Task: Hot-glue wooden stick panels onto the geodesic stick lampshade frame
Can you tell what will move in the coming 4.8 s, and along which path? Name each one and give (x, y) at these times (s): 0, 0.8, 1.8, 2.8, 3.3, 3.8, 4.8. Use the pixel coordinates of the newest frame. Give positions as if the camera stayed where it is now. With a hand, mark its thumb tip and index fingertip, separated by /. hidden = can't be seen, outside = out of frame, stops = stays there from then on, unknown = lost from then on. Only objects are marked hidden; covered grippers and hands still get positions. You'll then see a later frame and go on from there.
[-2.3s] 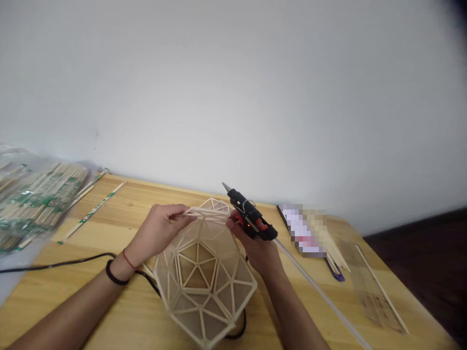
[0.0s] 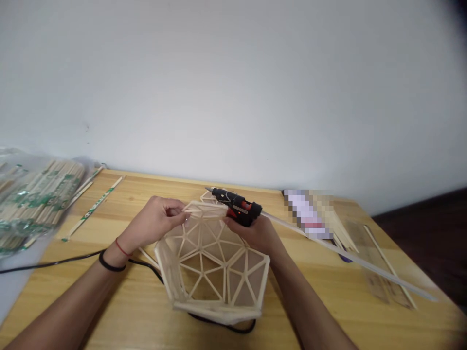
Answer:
black hot glue gun: (236, 205) (241, 207) (238, 206) (240, 207) (250, 199) (245, 218) (245, 218)
pentagonal stick panel: (205, 209) (209, 207) (207, 207) (206, 209) (200, 194) (178, 179) (182, 182)
left hand: (192, 214)/(184, 225) (189, 206)/(195, 203) (189, 205)/(196, 204) (187, 206)/(195, 206) (186, 200)/(184, 211) (170, 185)/(168, 199) (173, 187)/(170, 202)
right hand: (226, 217)/(223, 216) (228, 213)/(229, 211) (227, 212)/(226, 209) (227, 213)/(227, 211) (241, 204)/(241, 203) (284, 196)/(273, 192) (310, 201)/(300, 199)

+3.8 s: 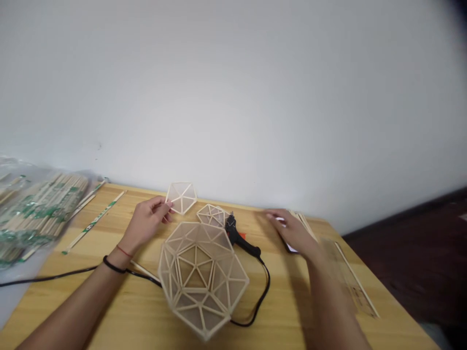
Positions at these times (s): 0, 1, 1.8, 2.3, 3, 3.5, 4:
pentagonal stick panel: (181, 197) (184, 200) (185, 200) (189, 201) (196, 204) stops
left hand: (174, 202)/(171, 215) (177, 204)/(173, 218) (177, 205)/(173, 218) (181, 207)/(177, 219) (187, 210)/(183, 221) stops
right hand: (269, 215)/(261, 212) (291, 221)/(283, 219) (291, 216)/(283, 215) (298, 216)/(289, 209) (300, 229)/(286, 221) (286, 223)/(280, 218) (286, 224)/(279, 219)

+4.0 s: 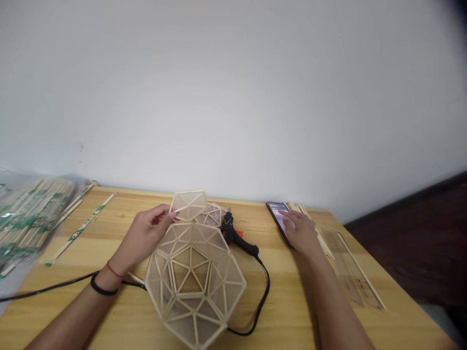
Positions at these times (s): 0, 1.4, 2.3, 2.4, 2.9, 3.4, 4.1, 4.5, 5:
pentagonal stick panel: (188, 206) (189, 207) (188, 207) (189, 208) (189, 208) (189, 207) (197, 215) (196, 213) (198, 217)
left hand: (178, 214)/(177, 224) (178, 214)/(177, 224) (177, 214)/(174, 226) (177, 214)/(175, 226) (178, 215)/(175, 226) (178, 215)/(177, 224) (180, 220)/(183, 225) (180, 221)/(179, 233) (179, 222)/(186, 226)
right hand: (286, 218)/(279, 212) (293, 221)/(284, 211) (272, 219)/(288, 206) (273, 219)/(288, 205) (273, 219)/(290, 207) (273, 219)/(290, 208) (273, 218)/(288, 211) (273, 218)/(288, 210) (292, 219)/(288, 212)

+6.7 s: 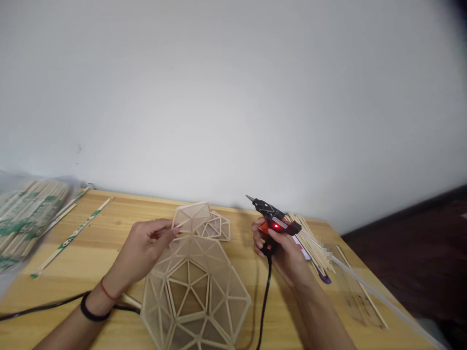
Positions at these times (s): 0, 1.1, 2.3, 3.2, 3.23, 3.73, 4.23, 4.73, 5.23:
black hot glue gun: (274, 222) (239, 241) (255, 232) (239, 243) (238, 243) (251, 233) (258, 238) (262, 253) (262, 253)
geodesic stick lampshade frame: (195, 296) (195, 296) (195, 296) (198, 309) (198, 309) (197, 307) (195, 307) (187, 288) (176, 268)
pentagonal stick panel: hidden (192, 217) (196, 239) (197, 243) (197, 243) (195, 240) (194, 240) (180, 230) (168, 221)
right hand: (267, 228)/(258, 224) (227, 248)/(233, 258) (244, 230)/(237, 232) (218, 245)/(215, 237) (218, 245)/(215, 238) (233, 233)/(233, 237) (251, 249)/(259, 241) (231, 230)/(232, 241) (228, 231)/(227, 233)

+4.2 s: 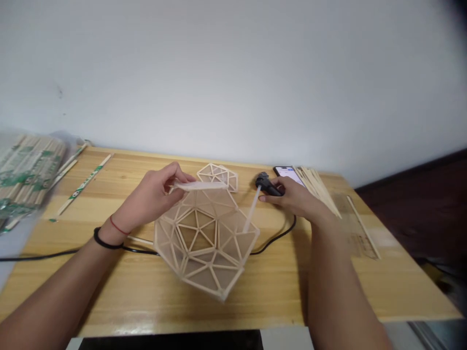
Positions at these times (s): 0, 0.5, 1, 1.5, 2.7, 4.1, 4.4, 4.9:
black hot glue gun: (268, 186) (274, 197) stops
geodesic stick lampshade frame: (205, 240) (196, 227) (184, 211) stops
pentagonal stick panel: (201, 186) (185, 177) (172, 169) (173, 168) stops
pentagonal stick panel: (213, 174) (213, 174) (213, 174) (214, 168) (229, 168) (221, 174) (220, 176) (223, 176)
left hand: (186, 190)/(186, 188) (177, 184)/(173, 185) (162, 175)/(159, 174) (161, 177)/(161, 172) (167, 175)/(182, 168) stops
right hand: (258, 197)/(267, 191) (240, 178)/(240, 189) (236, 181)/(234, 183) (214, 179)/(219, 161) (225, 174)/(232, 182) (222, 183)/(226, 184) (223, 184)/(219, 181) (223, 181)/(208, 174)

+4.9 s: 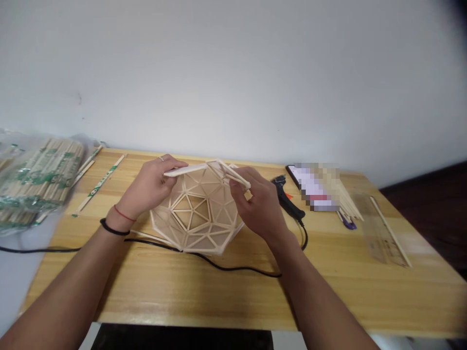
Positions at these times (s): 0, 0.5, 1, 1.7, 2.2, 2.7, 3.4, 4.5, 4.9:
left hand: (178, 175)/(190, 170) (177, 175)/(190, 170) (177, 176)/(190, 171) (179, 175)/(191, 171) (177, 176)/(191, 171) (177, 175)/(190, 172) (176, 177)/(190, 171) (181, 177)/(194, 172) (189, 177)/(194, 170)
right hand: (233, 180)/(218, 173) (235, 180)/(223, 171) (233, 183)/(221, 178) (236, 189)/(220, 173) (236, 184)/(224, 190) (239, 191)/(228, 197) (229, 189)/(218, 174) (228, 186)/(232, 198) (229, 186)/(230, 198)

